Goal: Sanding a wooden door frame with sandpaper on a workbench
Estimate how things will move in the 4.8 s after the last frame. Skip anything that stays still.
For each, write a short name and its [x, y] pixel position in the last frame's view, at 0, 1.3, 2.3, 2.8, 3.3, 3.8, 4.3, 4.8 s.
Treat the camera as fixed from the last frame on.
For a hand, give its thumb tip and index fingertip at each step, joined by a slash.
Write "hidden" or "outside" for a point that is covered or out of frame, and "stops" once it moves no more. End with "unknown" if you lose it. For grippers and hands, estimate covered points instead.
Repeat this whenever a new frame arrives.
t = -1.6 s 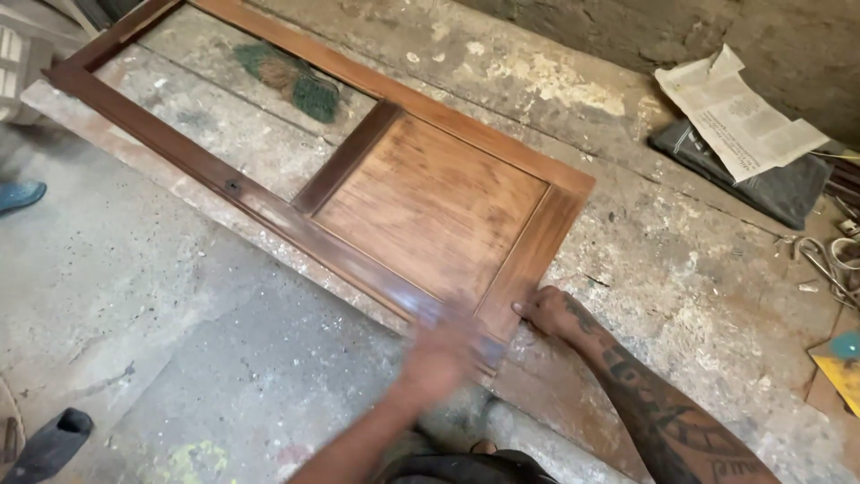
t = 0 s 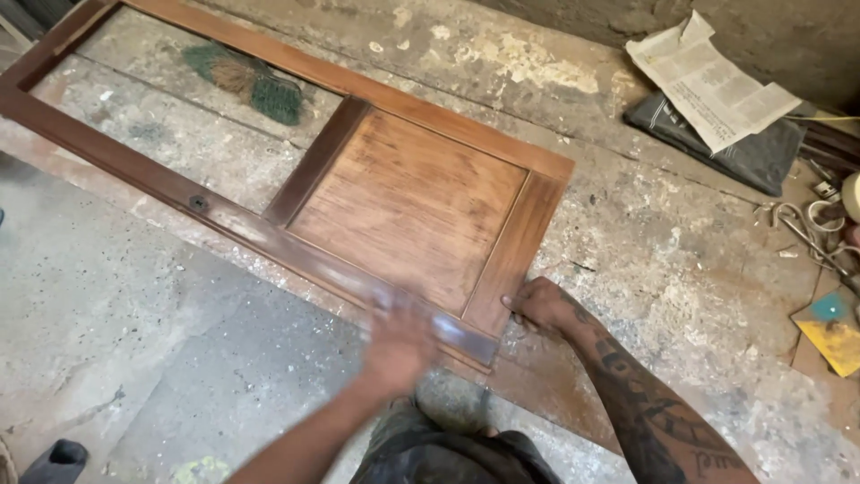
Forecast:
folded pink and white sandpaper: hidden hidden [457, 341] [505, 374] [484, 363] [436, 345] [379, 315] [407, 332]
left hand: [440, 339]/[441, 307] [412, 329]/[423, 289] [441, 346]/[451, 353] [482, 374]/[480, 380] [472, 371]/[473, 378] [436, 353]/[450, 348] [396, 342]/[415, 338] [417, 359]/[451, 360]
right hand: [503, 301]/[516, 320] [517, 424]/[535, 375] [473, 391]/[505, 348] [473, 392]/[501, 351] [490, 399]/[503, 354] stops

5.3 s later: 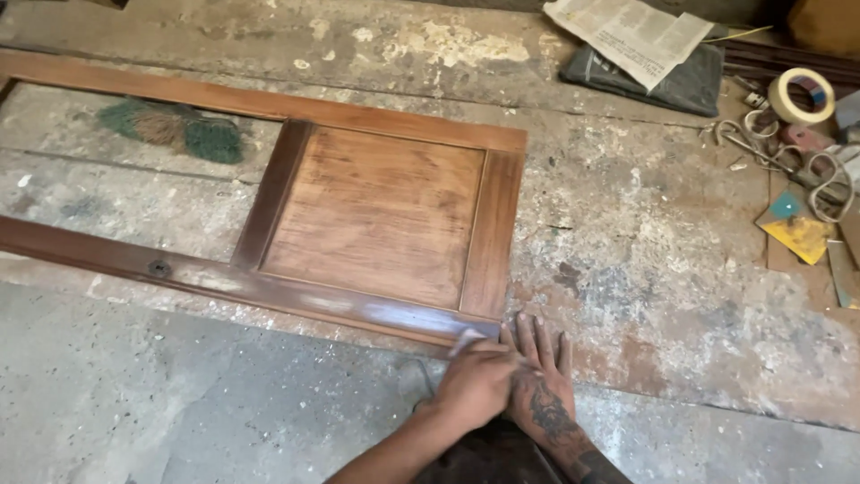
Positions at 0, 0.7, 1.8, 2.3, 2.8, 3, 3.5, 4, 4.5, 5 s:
folded pink and white sandpaper: [476, 342] [379, 328] [407, 328] [449, 331] [430, 362] [375, 377] [350, 340] [449, 325] [318, 304] [450, 320]
left hand: [488, 373]/[514, 366] [393, 350]/[412, 340] [421, 355]/[439, 339] [464, 355]/[477, 351] [427, 345]/[427, 319] [370, 361]/[398, 345] [255, 345]/[273, 339] [164, 292]/[169, 280] [172, 237]/[173, 248] [168, 237]/[173, 250]

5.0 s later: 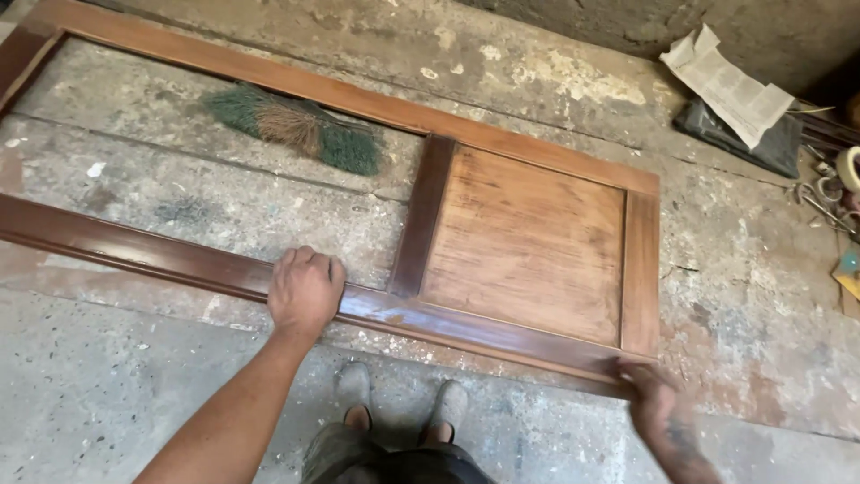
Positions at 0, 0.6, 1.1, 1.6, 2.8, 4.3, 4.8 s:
folded pink and white sandpaper: [634, 364] [641, 374] [516, 342] [406, 318] [460, 336] [613, 364] [603, 352]
right hand: [621, 380]/[603, 367] [626, 389]/[599, 366] [506, 375]/[472, 343] [401, 347]/[380, 321] [442, 349]/[423, 332] [595, 386]/[594, 360] [603, 351]/[579, 348]

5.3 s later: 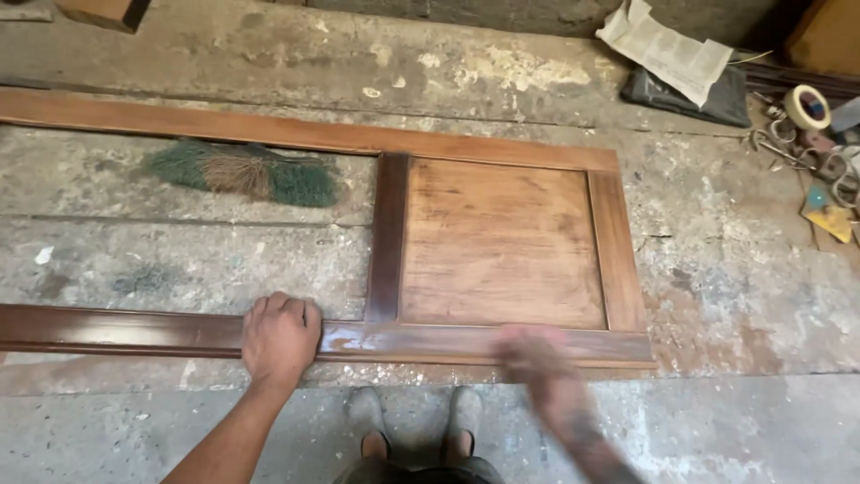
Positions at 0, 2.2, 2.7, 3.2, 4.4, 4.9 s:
folded pink and white sandpaper: [529, 337] [431, 332] [417, 345] [426, 337] stops
right hand: [526, 341]/[501, 338] [474, 341]/[439, 329] [425, 355]/[412, 339] [459, 343]/[438, 331] [451, 366]/[430, 344] [445, 349]/[431, 345]

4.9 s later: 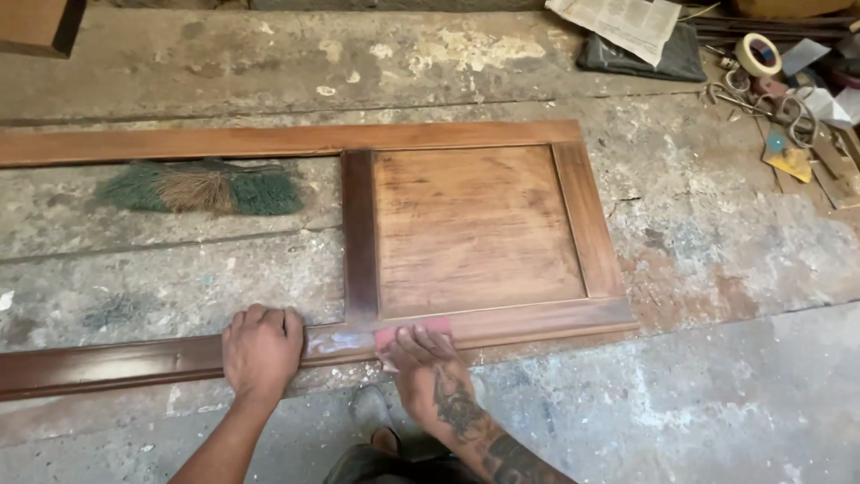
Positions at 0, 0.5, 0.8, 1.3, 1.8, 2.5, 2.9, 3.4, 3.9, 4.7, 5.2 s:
folded pink and white sandpaper: [410, 335] [435, 324] [599, 305] [570, 313] [570, 312] [634, 386] [592, 339] [553, 295] [583, 297] [586, 301] [627, 293]
left hand: [287, 314]/[284, 326] [285, 312]/[281, 321] [287, 312]/[282, 322] [285, 314]/[281, 325] [291, 315]/[284, 323] [665, 407]/[673, 384] [551, 324]/[582, 320] [561, 347]/[592, 340] [589, 344]/[616, 338] [599, 345]/[628, 332] [624, 333]/[661, 317]
right hand: [427, 341]/[413, 338] [457, 330]/[440, 334] [590, 321]/[570, 311] [559, 321]/[547, 307] [561, 317]/[537, 311] [625, 393]/[637, 341] [593, 395]/[590, 376] [631, 335]/[634, 316] [616, 337]/[630, 316] [612, 335]/[628, 319] [608, 339]/[624, 322]

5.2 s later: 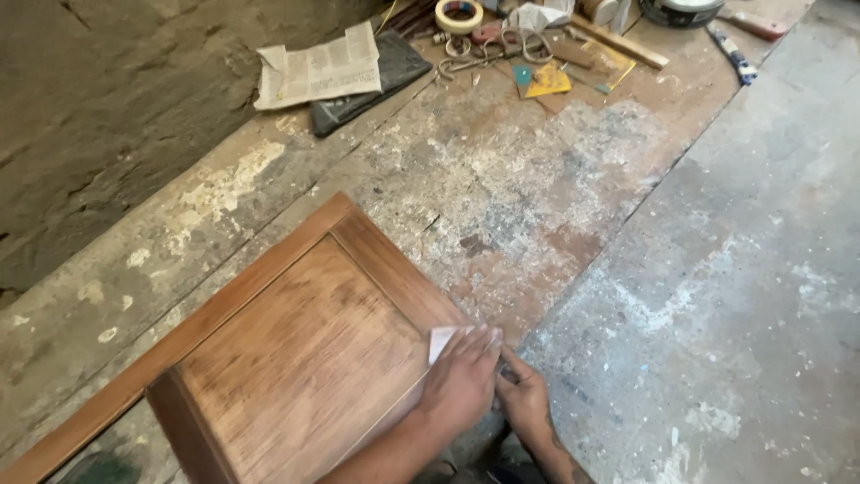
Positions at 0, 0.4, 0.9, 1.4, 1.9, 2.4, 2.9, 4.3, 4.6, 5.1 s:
folded pink and white sandpaper: [454, 343] [447, 344] [442, 359] [419, 382] [411, 401] [417, 373] [436, 347] [437, 353] [446, 342] [424, 379]
left hand: [475, 383]/[497, 342] [477, 384]/[497, 351] [470, 394]/[491, 358] [461, 409]/[478, 373] [443, 428]/[453, 388] [451, 404]/[462, 366] [460, 382]/[473, 345] [468, 392]/[484, 357] [475, 379]/[491, 345] [458, 407]/[477, 368]

